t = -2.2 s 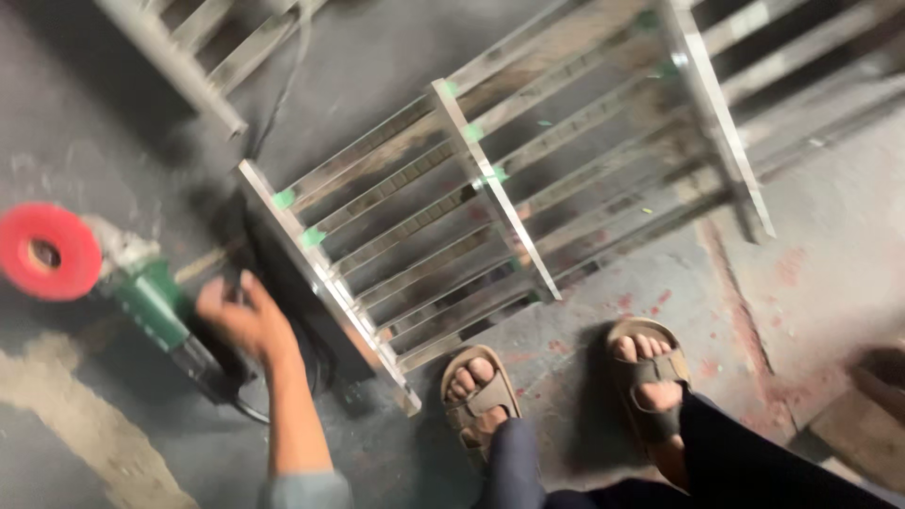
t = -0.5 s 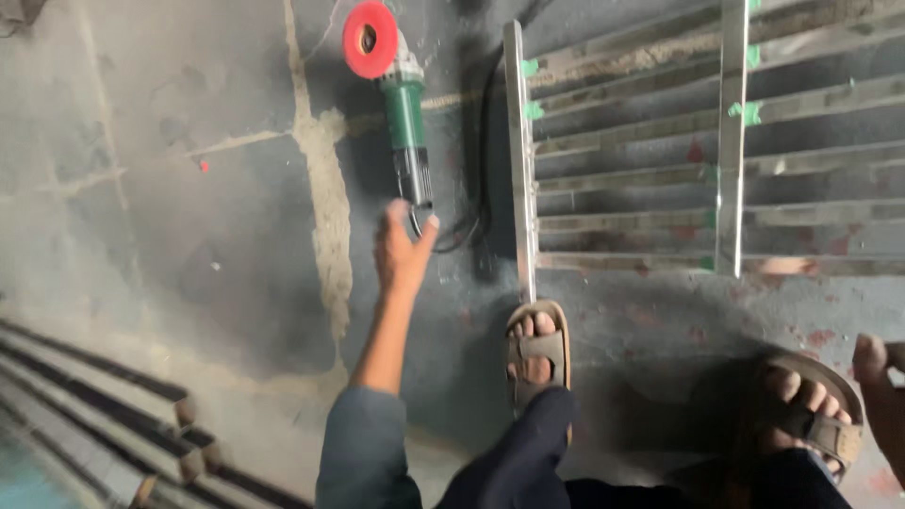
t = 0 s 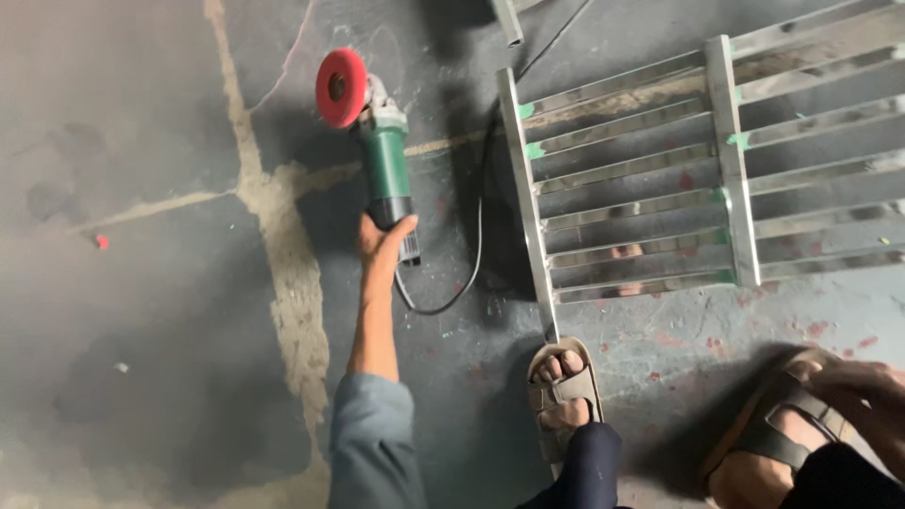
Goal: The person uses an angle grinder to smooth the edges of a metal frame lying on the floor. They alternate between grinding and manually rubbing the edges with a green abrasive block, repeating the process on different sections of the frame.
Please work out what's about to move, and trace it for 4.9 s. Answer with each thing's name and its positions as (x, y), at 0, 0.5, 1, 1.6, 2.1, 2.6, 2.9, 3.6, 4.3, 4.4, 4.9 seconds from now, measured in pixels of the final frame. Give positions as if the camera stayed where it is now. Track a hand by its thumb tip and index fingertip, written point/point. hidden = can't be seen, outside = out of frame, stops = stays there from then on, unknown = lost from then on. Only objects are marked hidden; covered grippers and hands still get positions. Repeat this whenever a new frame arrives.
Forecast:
green angle grinder with red disc: (385, 158) (755, 292) (829, 302) (887, 384) (896, 410) outside (859, 273) (619, 275) (618, 257) stops
shiny steel slatted frame: (728, 170) (728, 170) (728, 170) (728, 170) (728, 170) (728, 170) (728, 170) (708, 192) (721, 180) (718, 178) (709, 173)
left hand: (413, 219)/(387, 210) (628, 416)/(633, 297) (515, 300)/(500, 303) (677, 266)/(682, 180) (780, 472)/(804, 382) (775, 469)/(796, 379) (777, 478)/(788, 371) (555, 325)/(554, 340) (570, 324)/(568, 345) stops
right hand: (796, 382)/(803, 373) (662, 327)/(641, 260) (880, 252)/(848, 246) outside outside outside (871, 318)/(803, 267) (605, 302)/(613, 274) (602, 286)/(612, 260) (602, 285)/(612, 258) (604, 288)/(615, 267)

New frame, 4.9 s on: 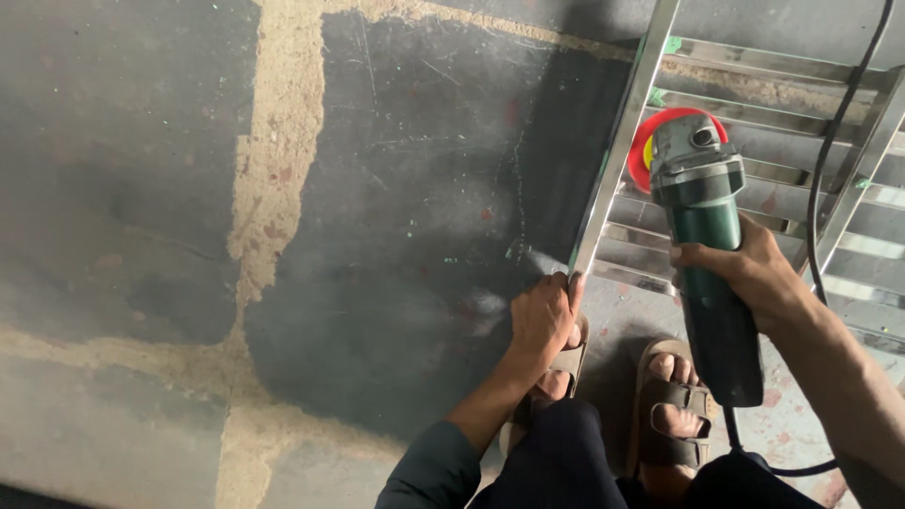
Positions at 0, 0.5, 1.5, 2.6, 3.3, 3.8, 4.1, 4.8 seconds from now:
green angle grinder with red disc: (706, 230) (702, 216) (679, 260) (676, 229) (702, 189) (688, 207) (689, 201) (673, 249)
shiny steel slatted frame: (785, 170) (769, 162) (724, 171) (695, 157) (683, 134) (670, 136) (680, 134) (667, 148)
left hand: (581, 276)/(563, 293) (577, 272)/(562, 289) (573, 270)/(562, 289) (573, 272)/(562, 290) (568, 270)/(556, 288) stops
right hand: (679, 255)/(685, 235) (677, 243)/(683, 222) (657, 291)/(663, 259) (651, 261)/(661, 231) (681, 229)/(692, 201) (668, 247)/(676, 221) (665, 237)/(673, 212) (654, 282)/(657, 252)

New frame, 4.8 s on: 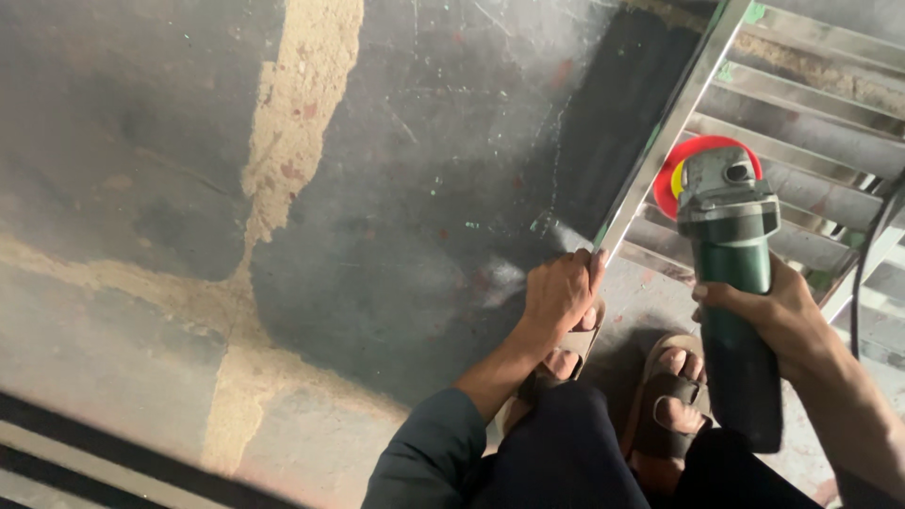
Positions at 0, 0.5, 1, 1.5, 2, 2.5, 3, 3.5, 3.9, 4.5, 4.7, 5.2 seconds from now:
green angle grinder with red disc: (731, 262) (724, 258) (778, 257) (784, 254) (741, 241) (728, 234) (728, 230) (730, 227) (702, 278) (881, 166) outside outside
shiny steel slatted frame: (806, 156) (820, 159) outside outside outside (830, 180) (810, 171) (815, 181) (804, 181) outside stops
left hand: (602, 254)/(584, 273) (600, 255)/(582, 274) (649, 350)/(643, 361) (685, 377)/(702, 404) (657, 358)/(680, 390) (594, 288)/(586, 297) (587, 279)/(570, 292) (589, 280)/(571, 287) (583, 272)/(566, 279) (812, 309)/(805, 205) (747, 32)/outside outside
right hand: (704, 293)/(710, 260) (694, 292)/(702, 264) (754, 290)/(735, 255) (785, 286)/(751, 246) (737, 268)/(707, 245) (704, 255)/(704, 234) (695, 251)/(704, 225) (698, 253)/(708, 226) (679, 305)/(683, 276) outside outside outside

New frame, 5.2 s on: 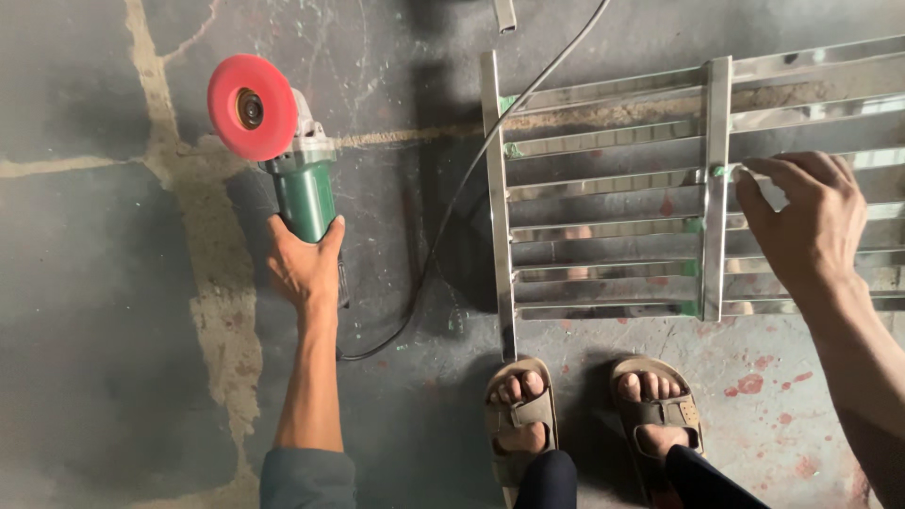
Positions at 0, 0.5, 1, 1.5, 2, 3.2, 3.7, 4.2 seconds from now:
green angle grinder with red disc: (301, 187) (310, 196) (306, 195) (304, 197) (300, 199) (300, 215) stops
left hand: (340, 220)/(290, 223) (344, 225)/(289, 226) (341, 222)/(287, 224) (339, 225)/(283, 227) (334, 224)/(279, 229) (328, 236)/(277, 237) stops
right hand: (740, 181)/(751, 170) (743, 166)/(739, 165) (739, 168)/(736, 165) (731, 179)/(732, 167) (569, 204)/(572, 194) (537, 224)/(510, 230) (543, 223)/(517, 232) (516, 215)/(514, 202)

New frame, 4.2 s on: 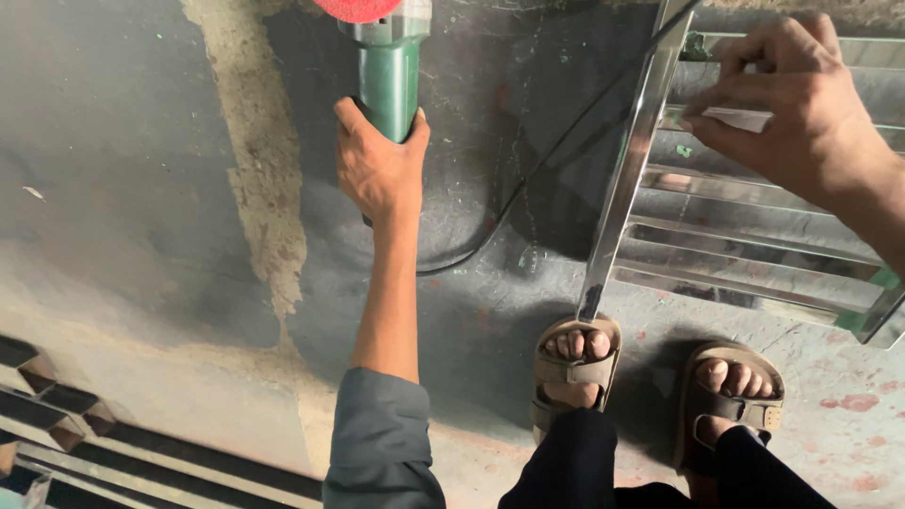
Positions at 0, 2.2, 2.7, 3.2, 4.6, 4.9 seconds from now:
green angle grinder with red disc: (387, 78) hidden hidden hidden (341, 86) (341, 86)
green abrasive block: hidden hidden outside outside (636, 321) (479, 376)
right hand: (701, 127)/(707, 107) outside outside outside outside (825, 205)/(796, 133)

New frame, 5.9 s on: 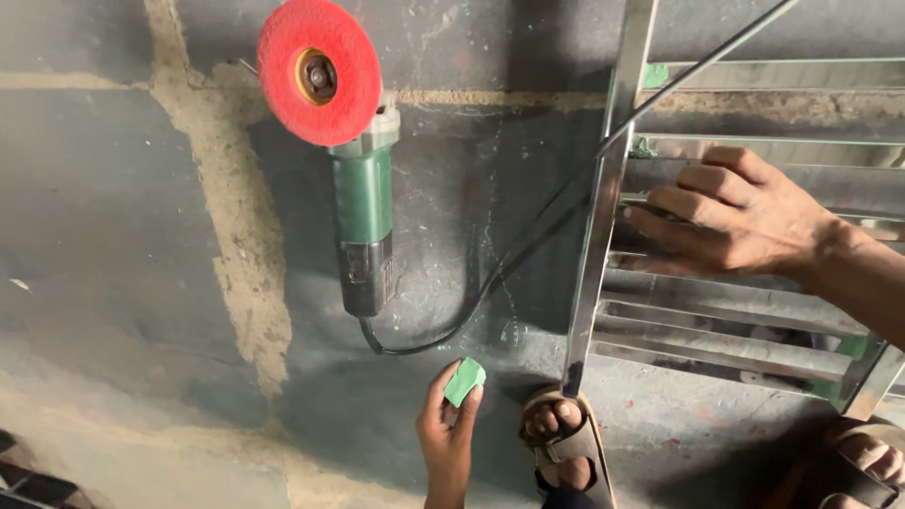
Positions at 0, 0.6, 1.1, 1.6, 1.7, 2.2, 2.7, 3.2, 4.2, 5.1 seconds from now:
green abrasive block: (464, 380) (468, 384) (468, 386) (465, 388) (464, 389) (465, 388) (468, 387) (486, 367) (618, 375) (566, 378)
left hand: (475, 388)/(460, 364) (481, 392)/(466, 367) (482, 391)/(468, 366) (480, 392)/(464, 368) (480, 392)/(464, 367) (481, 392)/(466, 367) (484, 391)/(468, 365) (500, 384)/(486, 357) (608, 433)/(630, 418) (587, 436)/(611, 413)
right hand: (646, 259)/(630, 215) (642, 267)/(626, 215) (640, 276)/(621, 214) (643, 276)/(624, 215) (641, 275)/(619, 213) (646, 282)/(621, 213) (662, 252)/(645, 213) (768, 395)/(771, 378) (643, 476)/(659, 404) (882, 357)/(886, 343)

